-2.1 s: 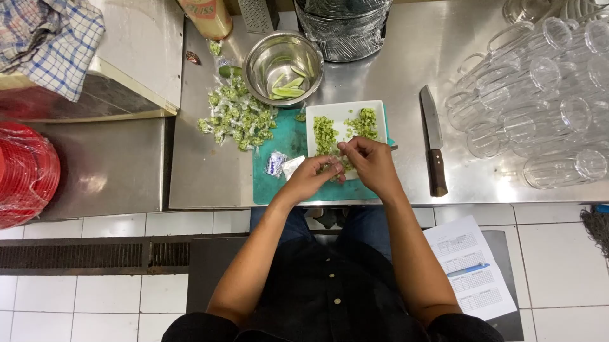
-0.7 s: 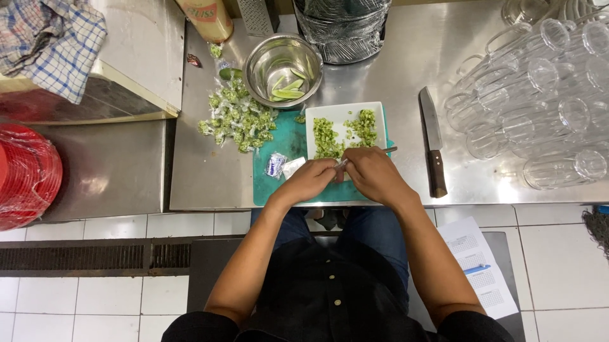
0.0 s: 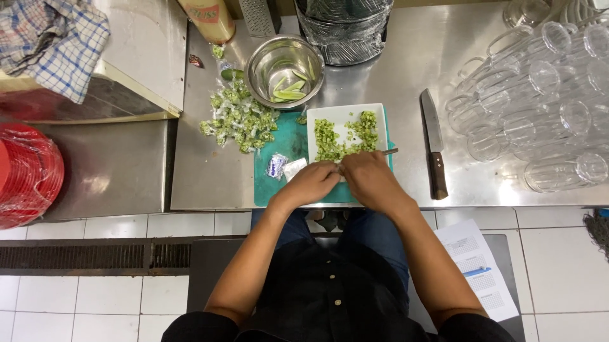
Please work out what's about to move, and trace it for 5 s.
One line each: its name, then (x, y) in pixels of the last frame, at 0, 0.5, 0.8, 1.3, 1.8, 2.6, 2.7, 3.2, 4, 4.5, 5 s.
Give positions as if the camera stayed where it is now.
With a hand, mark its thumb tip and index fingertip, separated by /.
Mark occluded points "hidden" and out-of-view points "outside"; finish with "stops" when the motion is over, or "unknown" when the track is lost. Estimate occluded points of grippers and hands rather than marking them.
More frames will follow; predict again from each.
small bag of chopped cucumber: (341, 173) (343, 168) (340, 159) (347, 166) (362, 215) (336, 164) (334, 164) (328, 174) (330, 169) (327, 164) (330, 164)
left hand: (337, 172)/(336, 185) (338, 170)/(339, 165) (334, 152)/(338, 145) (351, 161)/(357, 157) (361, 206)/(366, 206) (333, 156)/(335, 152) (334, 158)/(335, 153) (329, 170)/(332, 166) (332, 164)/(330, 160) (332, 156)/(330, 153) (334, 158)/(334, 152)
right hand: (351, 171)/(348, 175) (346, 157)/(350, 178) (347, 152)/(345, 169) (353, 165)/(353, 181) (351, 199)/(347, 200) (338, 153)/(337, 156) (341, 151)/(337, 156) (330, 162)/(326, 161) (337, 160)/(337, 162) (332, 162)/(335, 158) (336, 159)/(337, 157)

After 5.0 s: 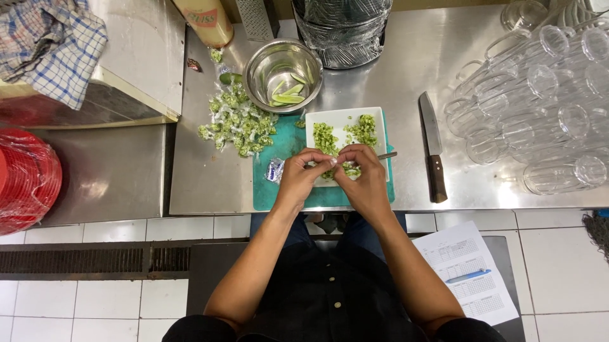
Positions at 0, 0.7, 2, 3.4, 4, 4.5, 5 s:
small bag of chopped cucumber: (330, 169) (336, 170) (332, 170) (336, 174) (316, 171) (291, 154) hidden
left hand: (334, 163)/(334, 157) (338, 167)/(336, 164) (337, 159)/(334, 162) (337, 167)/(346, 172) (323, 170)/(320, 162) (299, 161)/(299, 155) (285, 170)/(275, 155)
right hand: (336, 164)/(337, 163) (339, 167)/(339, 166) (336, 165)/(339, 161) (345, 162)/(344, 168) (348, 156)/(346, 156) stops

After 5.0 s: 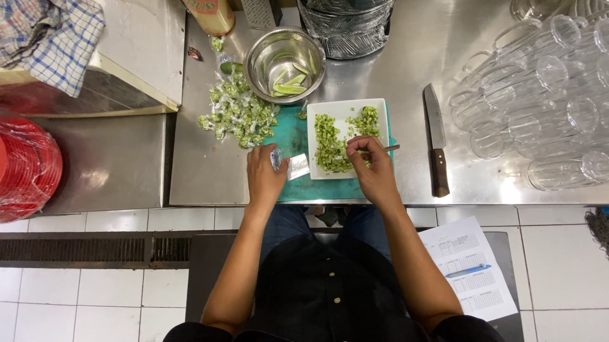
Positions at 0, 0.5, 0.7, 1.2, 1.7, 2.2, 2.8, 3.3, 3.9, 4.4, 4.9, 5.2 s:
blue-labelled pack of plastic bags: (276, 160) (273, 156) (291, 161) (311, 170) (312, 169) (309, 167) (309, 167) (313, 169) (310, 171) (280, 158) (274, 149) (274, 149)
left hand: (285, 162)/(275, 146) (276, 160)/(273, 144) (302, 166)/(298, 145) (316, 171)/(317, 157) (326, 171)/(324, 160) (327, 166)/(326, 159) (324, 160)/(326, 159) (331, 171)/(327, 158) (325, 180)/(323, 166) (292, 159)/(289, 151) (313, 160)/(312, 154) (318, 166)/(326, 153)
right hand: (350, 149)/(348, 151) (347, 151)/(345, 151) (342, 152)/(337, 151) (332, 164)/(324, 161) (327, 170)/(331, 160) (329, 168)/(334, 160) (329, 166)/(322, 168) (328, 176)/(329, 173) (325, 177)/(325, 175) (342, 160)/(339, 159) (338, 162)/(334, 158) (341, 167)/(336, 163)

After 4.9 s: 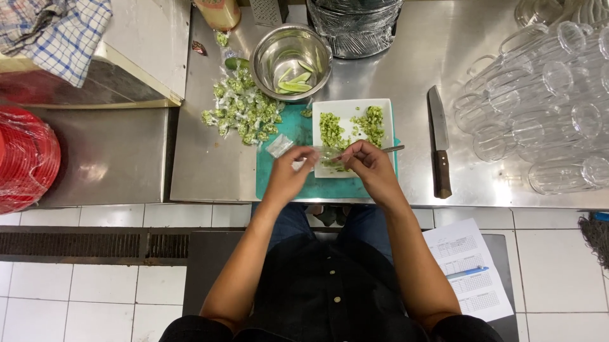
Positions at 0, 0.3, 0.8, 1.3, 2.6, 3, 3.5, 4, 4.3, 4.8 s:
empty clear plastic bag: (328, 155) (327, 166) (325, 167) (324, 164) (327, 164) (330, 163) (333, 161) (329, 163) stops
left hand: (319, 157)/(317, 152) (323, 163)/(332, 150) (323, 161)/(324, 161) (314, 154)/(316, 154) (327, 160)/(324, 152) (324, 159)/(317, 148) (324, 160)/(317, 148) (322, 160)/(317, 150) stops
right hand: (344, 160)/(340, 156) (347, 165)/(341, 161) (326, 172)/(327, 156) (332, 167)/(330, 166) (333, 165)/(331, 161) (339, 154)/(335, 156) (343, 151)/(345, 175) (336, 153)/(336, 168) (338, 155)/(335, 162) (335, 156)/(334, 168)

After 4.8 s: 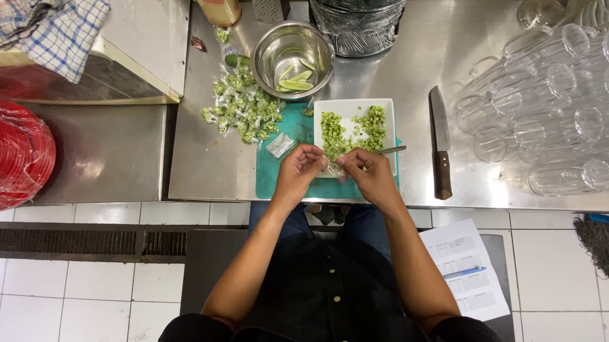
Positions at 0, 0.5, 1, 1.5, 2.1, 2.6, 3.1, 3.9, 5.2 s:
left hand: (327, 161)/(322, 153) (326, 163)/(323, 155) (314, 155)/(310, 146) (327, 160)/(321, 153) (331, 164)/(331, 158) (329, 161)/(333, 161) (324, 159)/(328, 168) (336, 176)/(330, 162) (336, 163)/(336, 153)
right hand: (338, 156)/(336, 169) (338, 159)/(334, 159) (334, 164)/(335, 151) (336, 158)/(344, 166) (337, 158)/(335, 159) (331, 167)/(335, 165) (338, 168)/(339, 160) (343, 168)/(338, 154) (334, 159)/(339, 156)

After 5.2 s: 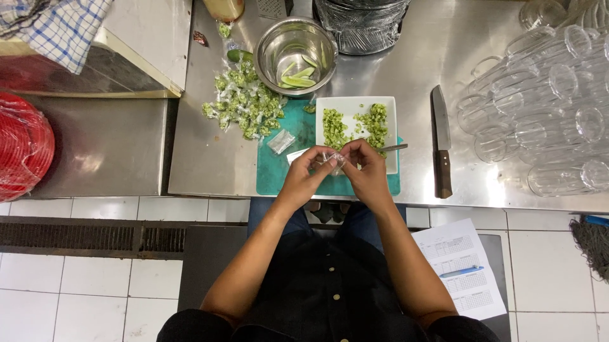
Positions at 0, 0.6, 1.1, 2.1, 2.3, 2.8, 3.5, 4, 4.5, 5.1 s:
left hand: (338, 160)/(339, 149) (337, 168)/(335, 156) (326, 157)/(334, 148) (333, 158)/(336, 154) (333, 163)/(338, 152) (335, 155)/(332, 151) (329, 151)/(329, 148) (337, 155)/(330, 149) (331, 159)/(329, 149) (332, 159)/(330, 157)
right hand: (336, 156)/(341, 152) (339, 157)/(340, 148) (338, 151)/(340, 146) (346, 151)/(347, 148) (345, 152)/(345, 149) (340, 154)/(338, 149) (340, 153)/(334, 142) (337, 153)/(333, 144) (342, 154)/(336, 152) (340, 157)/(331, 145)

